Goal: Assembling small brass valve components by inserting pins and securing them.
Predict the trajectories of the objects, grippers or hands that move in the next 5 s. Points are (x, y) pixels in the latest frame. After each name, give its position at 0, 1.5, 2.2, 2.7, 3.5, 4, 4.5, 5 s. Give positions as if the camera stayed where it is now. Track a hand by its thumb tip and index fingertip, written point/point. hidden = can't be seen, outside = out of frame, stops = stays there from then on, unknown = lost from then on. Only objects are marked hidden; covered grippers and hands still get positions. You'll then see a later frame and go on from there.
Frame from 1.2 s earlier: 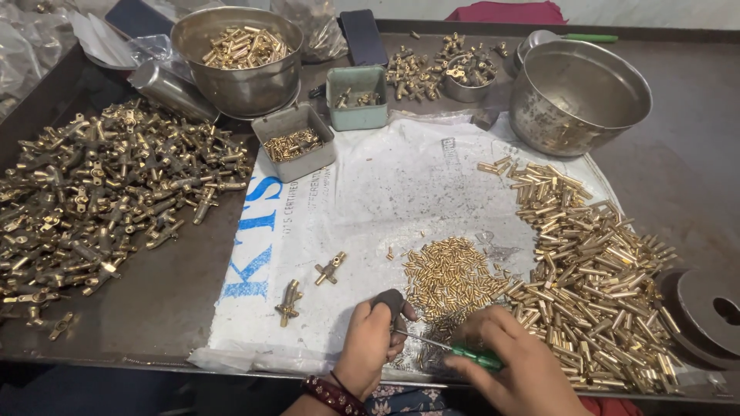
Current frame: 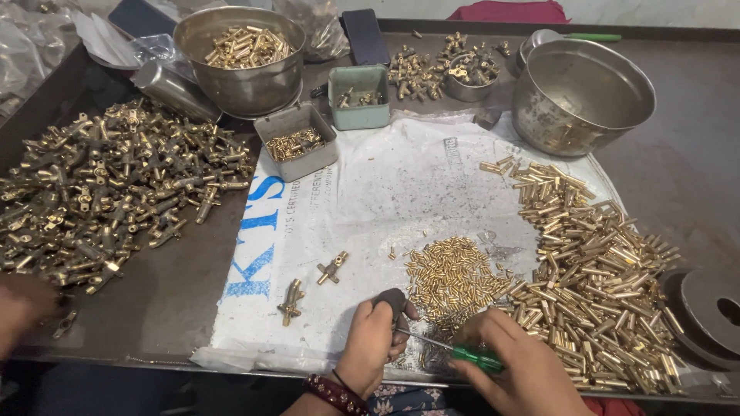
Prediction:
green-handled screwdriver: (458, 350) (457, 352) (456, 354) (473, 339) (460, 338) (464, 353) stops
brass valve body: (397, 326) (397, 325) (402, 326) (339, 295) stops
brass valve body: (208, 205) (208, 205) (208, 205) (278, 251) (397, 330) (398, 327) (400, 327) (403, 330)
left hand: (393, 306)/(411, 319) (396, 301)/(412, 318) (394, 308)/(413, 316) (205, 209)/(192, 190) (396, 293)/(411, 316) (397, 287)/(415, 319) (400, 300)/(416, 319) (406, 305)/(422, 321)
right hand: (456, 367)/(463, 336) (457, 368)/(465, 349) (468, 351)/(474, 371) (489, 347)/(483, 341) (462, 356)/(466, 329) (465, 370)/(467, 341) (463, 370)/(474, 340) (469, 368)/(478, 345)

